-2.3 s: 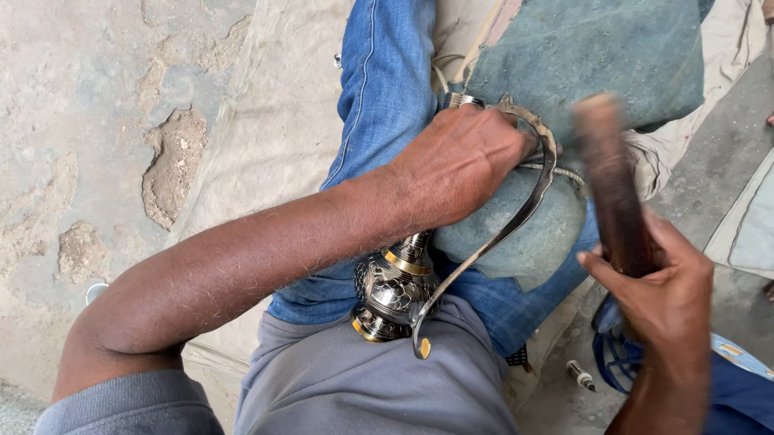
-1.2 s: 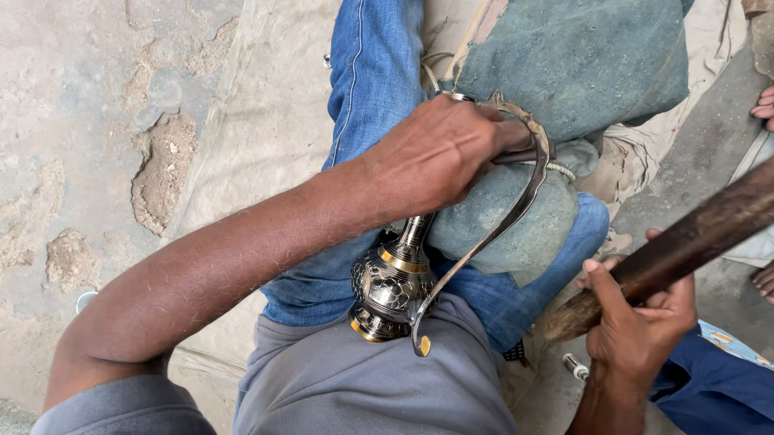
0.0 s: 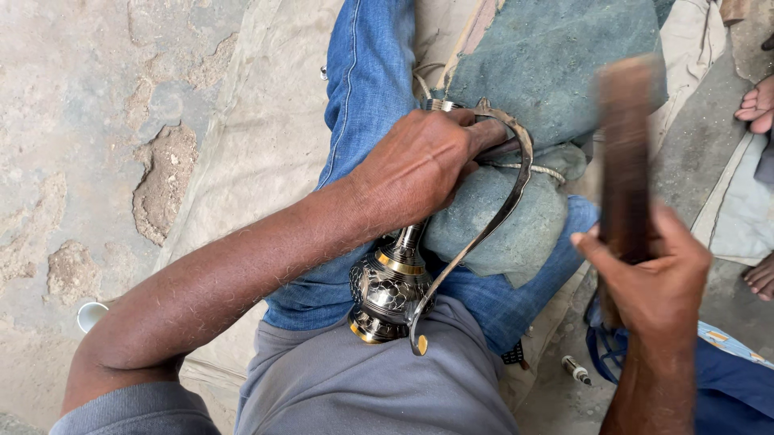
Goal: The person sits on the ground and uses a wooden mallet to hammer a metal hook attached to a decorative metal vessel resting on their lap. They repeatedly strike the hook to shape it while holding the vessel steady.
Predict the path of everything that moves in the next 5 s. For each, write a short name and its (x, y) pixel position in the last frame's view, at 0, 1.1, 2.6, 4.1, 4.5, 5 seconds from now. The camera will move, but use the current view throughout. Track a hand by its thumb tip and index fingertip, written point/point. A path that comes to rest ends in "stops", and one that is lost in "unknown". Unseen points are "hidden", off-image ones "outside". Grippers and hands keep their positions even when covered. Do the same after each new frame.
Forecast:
wooden mallet stick: (626, 187) (645, 160) (594, 298) (637, 153) (611, 117) (627, 111)
engraved metal vessel with curved handle: (402, 254) (391, 240) (398, 252) (391, 238) stops
small metal chisel: (498, 149) (452, 126) (512, 183) (478, 136) (483, 139) (469, 127)
left hand: (466, 150)/(505, 127) (448, 161)/(453, 114) (495, 157)/(508, 166) (458, 163)/(485, 115) (464, 161)/(492, 115) (454, 156)/(468, 107)
right hand: (584, 233)/(612, 208) (603, 258)/(623, 202) (544, 347)/(544, 315) (594, 260)/(620, 184) (544, 229)/(584, 137) (566, 197)/(589, 110)

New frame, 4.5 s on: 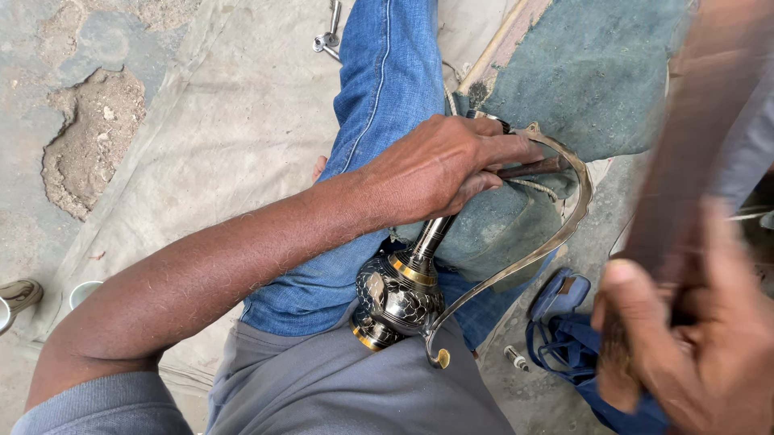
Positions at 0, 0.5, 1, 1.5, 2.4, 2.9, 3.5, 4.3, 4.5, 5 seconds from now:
wooden mallet stick: (680, 181) (683, 174) (581, 139) (735, 317) (635, 267) (728, 310) (641, 186) (633, 78) (689, 73) (614, 225)
small metal chisel: (530, 169) (519, 156) (490, 143) (498, 150) (519, 183) (486, 148) (491, 158) (453, 128) (451, 130) (367, 126)
left hand: (505, 187)/(545, 148) (496, 180)/(523, 137) (482, 176)/(489, 130) (484, 183)/(502, 134) (496, 200)/(528, 167) (472, 186)/(496, 132) (475, 184)/(502, 134) (460, 166)/(454, 119) (459, 169)/(455, 120) (383, 152)/(371, 113)
right hand: (599, 271)/(644, 191) (615, 242)/(639, 162) (611, 200)/(607, 123) (650, 244)/(667, 191) (602, 319)/(635, 274) (640, 290)/(659, 277) (664, 253)/(689, 215) (629, 129)/(622, 77) (620, 129)/(613, 72) (526, 283)/(548, 258)

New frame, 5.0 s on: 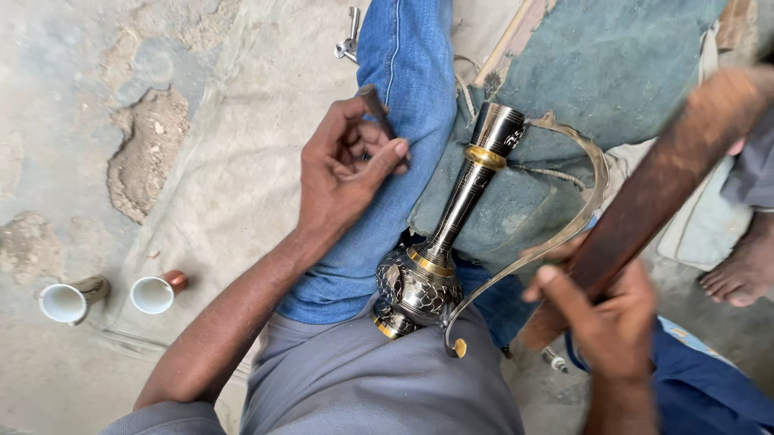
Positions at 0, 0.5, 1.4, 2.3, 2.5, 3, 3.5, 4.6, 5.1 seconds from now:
wooden mallet stick: (641, 205) (535, 203) (616, 226) (552, 239) (628, 224) (547, 246) (559, 255) (636, 215) (608, 209)
engraved metal vessel with curved handle: (438, 245) (431, 248) (444, 252) (455, 257) (447, 260) (434, 261) (437, 262) (450, 257) (450, 262)
small metal chisel: (380, 118) (386, 158) (456, 200) (491, 212) (497, 219) (492, 218) (494, 227) (472, 209) (465, 205)
left hand: (397, 142)/(383, 106) (402, 176)/(392, 154) (460, 229)/(451, 204) (482, 234)/(500, 203) (484, 236)/(504, 206) (471, 238)/(491, 205) (477, 236)/(501, 217) (465, 226)/(484, 193) (459, 233)/(465, 192)
right hand: (547, 269)/(570, 242) (451, 272)/(468, 240) (544, 293)/(567, 275) (575, 277)/(582, 248) (573, 270)/(591, 243) (553, 291)/(562, 257) (548, 299)/(562, 275) (573, 274)/(584, 254) (587, 271)/(593, 216)

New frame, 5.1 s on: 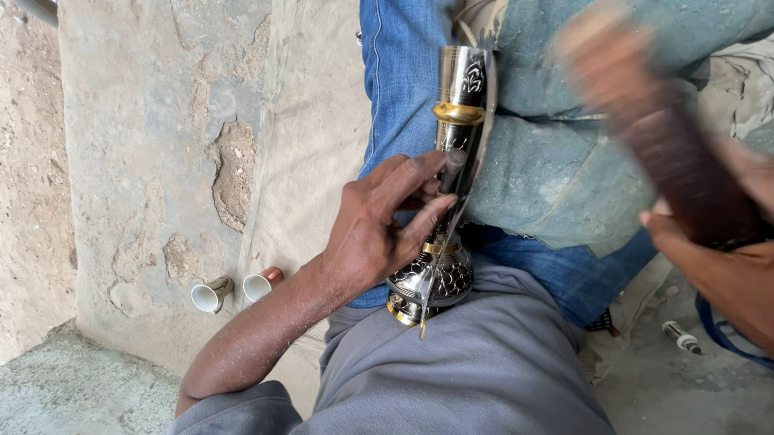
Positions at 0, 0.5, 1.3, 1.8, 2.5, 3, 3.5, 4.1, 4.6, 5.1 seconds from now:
wooden mallet stick: (665, 139) (711, 135) (713, 196) (727, 148) (723, 152) outside (570, 135) (627, 62) (556, 64) outside
engraved metal vessel with curved handle: (441, 239) (444, 243) (447, 214) (441, 207) (421, 216) (416, 219) (410, 219) (411, 223) (416, 211) (417, 210)
small metal chisel: (450, 174) (460, 185) (497, 115) (482, 105) (497, 116) (492, 105) (467, 101) (461, 90) (455, 92) (413, 90)
left hand: (451, 206)/(446, 160) (451, 211)/(454, 169) (477, 151)/(511, 100) (473, 141)/(501, 79) (472, 144)/(507, 91) (470, 135)/(494, 73) (460, 140)/(470, 69) (459, 134)/(456, 73) (452, 138)/(447, 84) (427, 127)/(405, 69)
right hand: (644, 225)/(643, 153) (644, 230)/(658, 171) (599, 257)/(631, 210) (648, 229)/(686, 196) (642, 226)/(674, 205) outside (619, 212)/(634, 21) (648, 150)/outside (596, 135)/(630, 24) (725, 225)/outside

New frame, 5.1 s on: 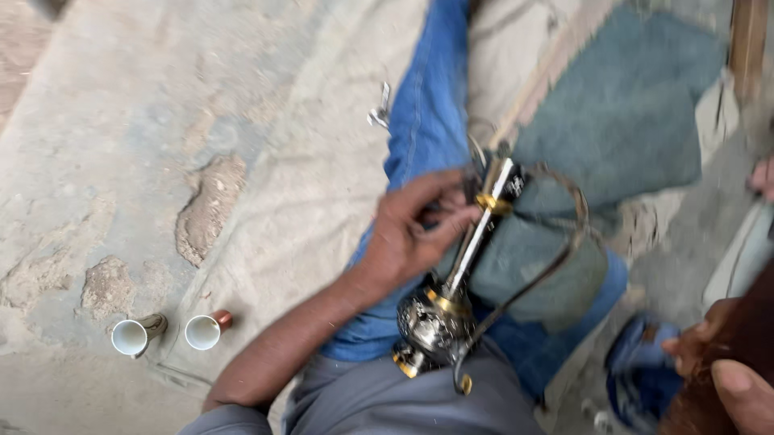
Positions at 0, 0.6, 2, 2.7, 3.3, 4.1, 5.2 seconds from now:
wooden mallet stick: (735, 356) (665, 317) (580, 314) (637, 363) (607, 296) (586, 264) (556, 244)
engraved metal vessel with curved handle: (457, 280) (474, 290) (455, 295) (460, 290) (459, 294) (452, 293) (454, 303)
small metal chisel: (470, 187) (532, 225) (541, 265) (529, 236) (532, 248) (521, 236) (490, 236)
left hand: (475, 216)/(469, 172) (506, 242)/(539, 217) (538, 237)/(555, 245) (503, 243)/(537, 227) (508, 254)/(547, 237) (501, 245)/(545, 214) (488, 253)/(494, 213)
right hand: (693, 325)/(756, 265) (601, 348)/(640, 315) (546, 350)/(565, 336) (581, 343)/(611, 343) (612, 389)/(670, 321) (625, 337)/(632, 262) (592, 329)/(600, 240)

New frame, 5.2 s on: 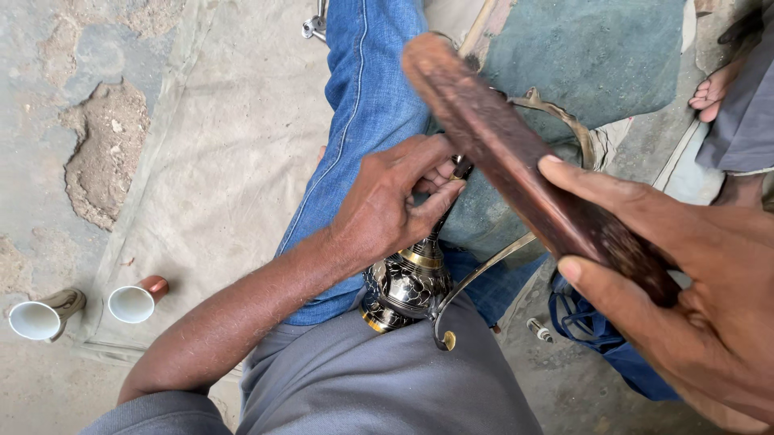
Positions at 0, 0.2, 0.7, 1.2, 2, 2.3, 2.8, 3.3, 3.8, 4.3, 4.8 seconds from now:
wooden mallet stick: (538, 175) (588, 153) (663, 259) (583, 232) (538, 265) (551, 273) (584, 298) (636, 285) (657, 217) (635, 172) (614, 139)
small metal chisel: (462, 169) (467, 158) (513, 176) (523, 184) (511, 219) (511, 222) (507, 199) (505, 181) (503, 185) (495, 173) (461, 170)
left hand: (459, 190)/(468, 141) (460, 192)/(464, 143) (479, 187)/(521, 156) (481, 178)/(524, 163) (511, 189)/(523, 194) (509, 192)/(526, 210) (478, 189)/(514, 197) (480, 196)/(517, 163) (473, 199)/(519, 169) (466, 196)/(496, 156) (456, 203)/(459, 156)
right hand: (574, 268)/(588, 168) (596, 254)/(620, 133) (605, 266)/(637, 245) (540, 278)/(554, 262) (503, 294)/(512, 289) (503, 291)/(515, 290) (510, 289)/(521, 289) (567, 318)/(598, 280) (575, 311)/(646, 225) (589, 226)/(631, 128) (585, 230)/(610, 128)

